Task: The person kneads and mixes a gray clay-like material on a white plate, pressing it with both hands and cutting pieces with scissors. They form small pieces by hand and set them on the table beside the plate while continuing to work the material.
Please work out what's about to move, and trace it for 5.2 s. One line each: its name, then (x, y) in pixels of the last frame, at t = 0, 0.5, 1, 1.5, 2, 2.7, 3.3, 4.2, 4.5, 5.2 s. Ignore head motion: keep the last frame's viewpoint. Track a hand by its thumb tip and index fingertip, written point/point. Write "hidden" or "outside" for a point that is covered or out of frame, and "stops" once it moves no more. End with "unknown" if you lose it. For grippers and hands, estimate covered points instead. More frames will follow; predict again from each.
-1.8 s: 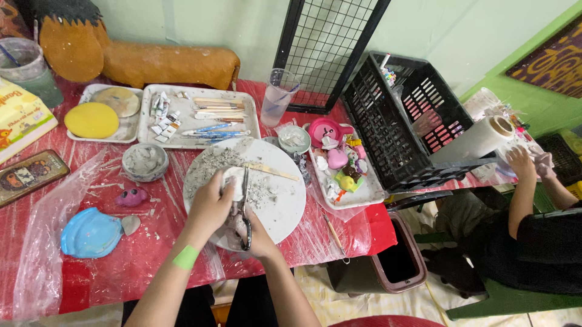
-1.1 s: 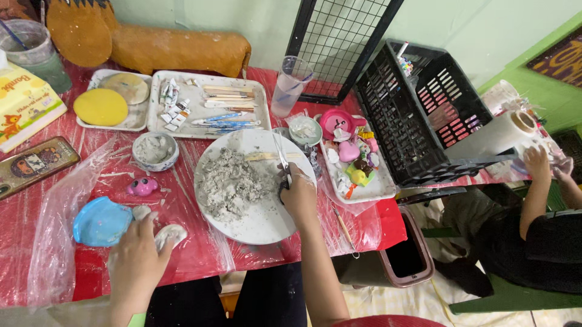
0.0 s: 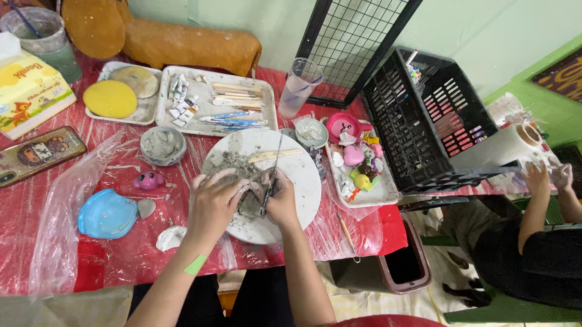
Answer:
black-handled scissors: (272, 179) (303, 175) (291, 179) (306, 186) (302, 199) (300, 190) (298, 189) (300, 188) (297, 185) (298, 191)
left hand: (244, 192)/(247, 182) (226, 188)/(229, 174) (236, 195)/(235, 188) (168, 160)/(165, 143) (181, 172)/(166, 163) (183, 163)/(174, 151) (180, 162)/(172, 146) (190, 180)/(159, 170) (187, 164)/(167, 155) (165, 143)/(167, 138)
right hand: (252, 185)/(260, 177) (290, 184)/(292, 173) (279, 188)/(281, 175) (301, 204)/(312, 176) (314, 219)/(308, 190) (305, 204)/(310, 186) (302, 205)/(309, 192) (304, 204)/(311, 189) (298, 199)/(298, 185) (299, 206)/(300, 191)

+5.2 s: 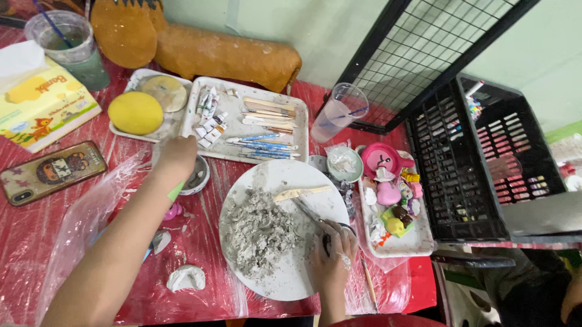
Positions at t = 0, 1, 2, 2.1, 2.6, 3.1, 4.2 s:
black-handled scissors: (320, 223) (319, 214) (321, 225) (320, 224) (324, 224) (334, 186) (356, 208)
whitish half-round clay piece: (186, 278) (186, 278) (186, 278) (197, 277) (190, 274) (216, 276) (218, 269)
left hand: (188, 149)/(191, 144) (206, 170)/(190, 133) (214, 252)/(213, 239) (206, 278)/(202, 254) (192, 271)/(188, 252) (213, 267)/(209, 244) (218, 258)/(220, 240)
right hand: (319, 239)/(323, 225) (318, 230)/(329, 219) (313, 247)/(316, 233) (314, 243)/(322, 235) (317, 245)/(327, 221) (328, 202)/(341, 180) (350, 224)/(365, 218)

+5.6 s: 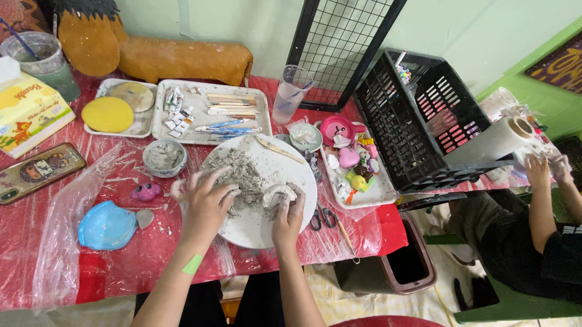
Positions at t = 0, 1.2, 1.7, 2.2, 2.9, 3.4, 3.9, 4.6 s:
whitish half-round clay piece: (278, 196) (261, 199) (260, 194) (266, 191) (242, 201) (254, 186) (260, 198) (285, 188)
left hand: (234, 197)/(233, 190) (256, 205)/(252, 191) (256, 192)/(250, 182) (265, 196)/(261, 186) (243, 202)/(242, 192) (256, 193)/(244, 176) (249, 186)/(251, 192) (256, 201)/(255, 182)
right hand: (284, 198)/(288, 186) (264, 207)/(258, 201) (268, 199)/(264, 192) (273, 201)/(271, 190) (277, 182)/(272, 192) (268, 190)/(263, 183) (266, 195)/(260, 189) (288, 190)/(294, 177)

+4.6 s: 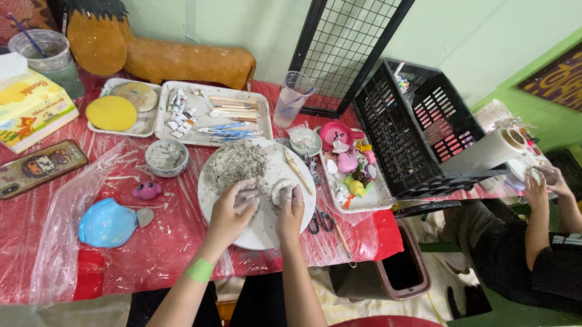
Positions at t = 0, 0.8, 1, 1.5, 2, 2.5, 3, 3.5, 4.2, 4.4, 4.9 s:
whitish half-round clay piece: (283, 192) (281, 194) (280, 195) (278, 196) (277, 196) (276, 196) (278, 195) (261, 195) (261, 196) (252, 193) (233, 211)
flat wooden sculpting knife: (297, 171) (297, 171) (297, 171) (297, 171) (297, 171) (297, 171) (297, 171) (297, 171) (297, 171) (297, 171) (285, 159)
left hand: (254, 203)/(254, 184) (250, 209)/(252, 197) (246, 212)/(247, 194) (239, 219)/(242, 204) (236, 213)/(243, 198) (238, 210)/(240, 200) (240, 202)/(244, 190) (257, 194)/(253, 183) (261, 189)/(257, 188) (250, 197)/(244, 184) (229, 220)/(226, 201)
right hand: (286, 194)/(292, 181) (281, 194)/(282, 183) (281, 194)/(282, 182) (279, 194)/(278, 185) (277, 199)/(277, 187) (275, 198)/(276, 187) (276, 196)/(278, 186) (268, 201)/(268, 191) (271, 201)/(269, 197) (279, 199)/(278, 189) (295, 171)/(300, 163)

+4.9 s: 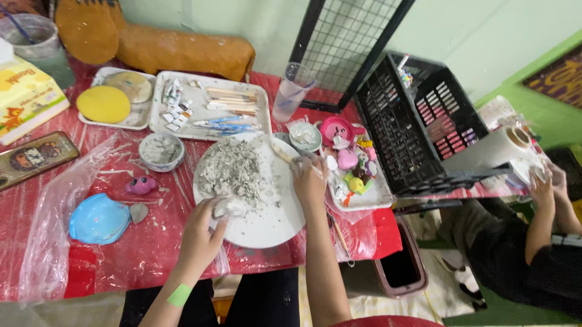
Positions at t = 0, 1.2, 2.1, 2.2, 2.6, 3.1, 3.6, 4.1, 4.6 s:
black-handled scissors: (318, 214) (318, 214) (318, 214) (318, 214) (318, 220) (325, 229) (284, 193) (293, 192) (312, 201)
whitish half-round clay piece: (229, 208) (178, 223) stops
small gray clay lump: (138, 213) (141, 210) (225, 215) (245, 204) (237, 203) stops
flat wooden sculpting knife: (284, 154) (271, 186) (292, 184) stops
left hand: (226, 216)/(223, 196) (153, 226)/(147, 207) (227, 227)/(221, 214) (240, 219)/(238, 207) (228, 211)/(232, 194) (244, 168)/(242, 164) (242, 168)/(245, 154) (240, 173)/(241, 174) (241, 185)/(237, 178)
right hand: (294, 166)/(299, 158) (290, 196)/(297, 184) (317, 212)/(325, 206) (315, 214)/(325, 206) (317, 229)/(326, 217) (321, 235)/(324, 219) (281, 217)/(276, 202) (288, 211)/(283, 202) (304, 211)/(298, 193)

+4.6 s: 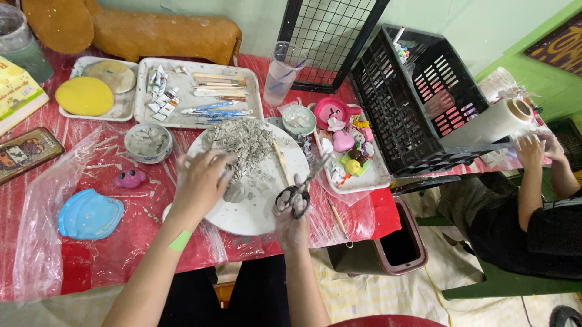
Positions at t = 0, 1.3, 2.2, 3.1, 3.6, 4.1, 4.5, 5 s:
black-handled scissors: (303, 186) (240, 189) (246, 193) (241, 196) (245, 197) (242, 198) (240, 196) (236, 200)
small gray clay lump: (234, 193) (233, 166) (237, 170) (235, 168) (237, 170) (236, 169) stops
left hand: (236, 173)/(232, 166) (231, 168)/(231, 151) (239, 173)/(230, 162) (236, 177)/(224, 167) (237, 176)/(229, 168) (233, 175)/(227, 169) stops
right hand: (301, 197)/(294, 179) (235, 207)/(223, 198) (241, 201)/(231, 197) (230, 204)/(226, 204) (230, 207)/(225, 205) (229, 206)/(223, 213) (226, 206)/(224, 210) (217, 221)/(218, 209)

